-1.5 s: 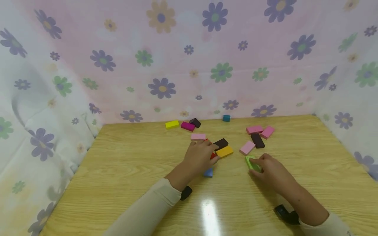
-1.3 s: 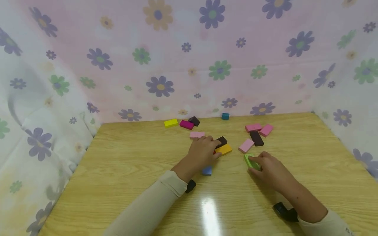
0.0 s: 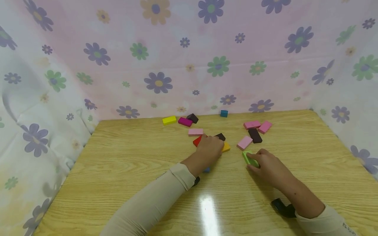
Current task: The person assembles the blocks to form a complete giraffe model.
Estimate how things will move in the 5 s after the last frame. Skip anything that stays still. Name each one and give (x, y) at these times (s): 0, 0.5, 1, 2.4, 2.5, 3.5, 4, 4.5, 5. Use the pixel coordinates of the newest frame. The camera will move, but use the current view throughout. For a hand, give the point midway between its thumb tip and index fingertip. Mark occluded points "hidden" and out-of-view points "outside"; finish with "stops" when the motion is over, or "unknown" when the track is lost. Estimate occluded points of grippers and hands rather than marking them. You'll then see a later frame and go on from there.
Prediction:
light green rectangular block: (250, 159) (251, 159) (251, 159) (250, 158) (249, 159) (219, 167) (193, 176) (190, 183) (191, 183)
orange rectangular block: (224, 147) (222, 145) (203, 152) (188, 190) (189, 193) stops
left hand: (224, 152) (225, 146) (207, 154) (190, 195) (191, 196) (192, 199) stops
right hand: (251, 162) (251, 162) (251, 162) (251, 162) (250, 163) (224, 171) (198, 181) (196, 187) (194, 191)

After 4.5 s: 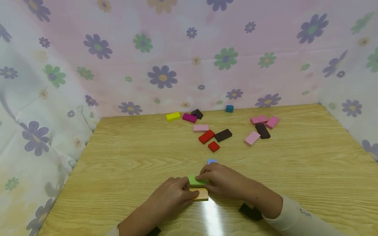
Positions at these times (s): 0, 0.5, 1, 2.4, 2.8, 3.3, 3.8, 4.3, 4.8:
light pink rectangular block: (252, 138) (252, 138) (252, 138) (252, 138) (250, 140) (251, 142) (235, 164) (219, 179) (216, 181)
right hand: (204, 185) (202, 190) (203, 192) (255, 142) (256, 142) (255, 145) (238, 165) (222, 181) (218, 186)

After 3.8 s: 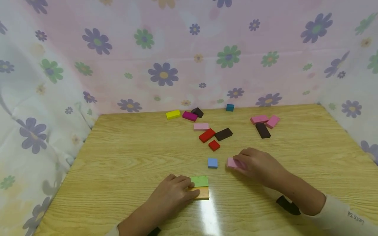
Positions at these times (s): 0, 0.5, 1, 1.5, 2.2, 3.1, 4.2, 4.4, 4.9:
light pink rectangular block: (236, 163) (221, 179) (218, 181) stops
dark brown rectangular block: (224, 134) (224, 134) (224, 134) (224, 134) (224, 134) (225, 136) (229, 163) (224, 177) (219, 193)
right hand: (239, 165) (223, 181) (219, 185) (219, 185) (223, 164) (229, 138) (234, 168) (229, 181) (224, 197)

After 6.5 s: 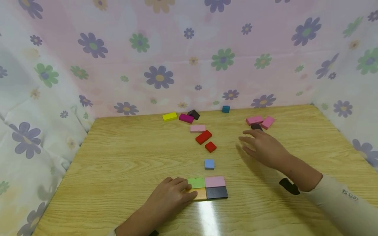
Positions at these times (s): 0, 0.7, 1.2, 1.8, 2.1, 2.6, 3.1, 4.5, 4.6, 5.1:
dark brown rectangular block: (257, 127) (258, 132) (257, 135) (246, 151) (231, 173) (211, 217) (208, 217) (192, 213) stops
right hand: (246, 145) (259, 134) (259, 137) (249, 155) (234, 178) (212, 221) (215, 224) (204, 219) (209, 211) (244, 147)

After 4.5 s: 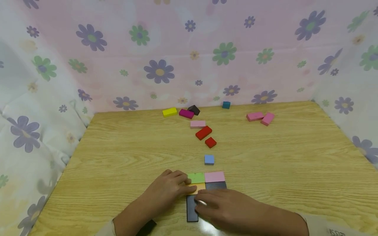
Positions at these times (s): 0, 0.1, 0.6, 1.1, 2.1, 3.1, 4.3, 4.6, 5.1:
bright pink rectangular block: (268, 119) (268, 119) (268, 119) (266, 120) (267, 121) (233, 168) (226, 206) stops
right hand: (204, 214) (208, 206) (245, 143) (267, 120) (268, 119) (236, 172) (227, 212) (228, 211) (227, 200)

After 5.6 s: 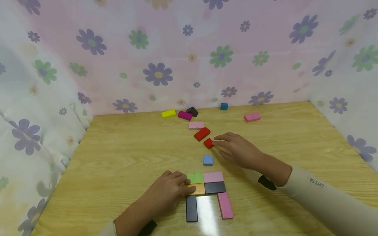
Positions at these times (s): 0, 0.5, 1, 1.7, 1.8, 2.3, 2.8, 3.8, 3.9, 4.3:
small red square block: (209, 143) (209, 144) (209, 144) (210, 146) (209, 148) (200, 198) (192, 229) stops
right hand: (220, 150) (214, 144) (213, 145) (214, 149) (214, 152) (202, 201) (194, 230) (200, 207) (205, 189) (213, 161)

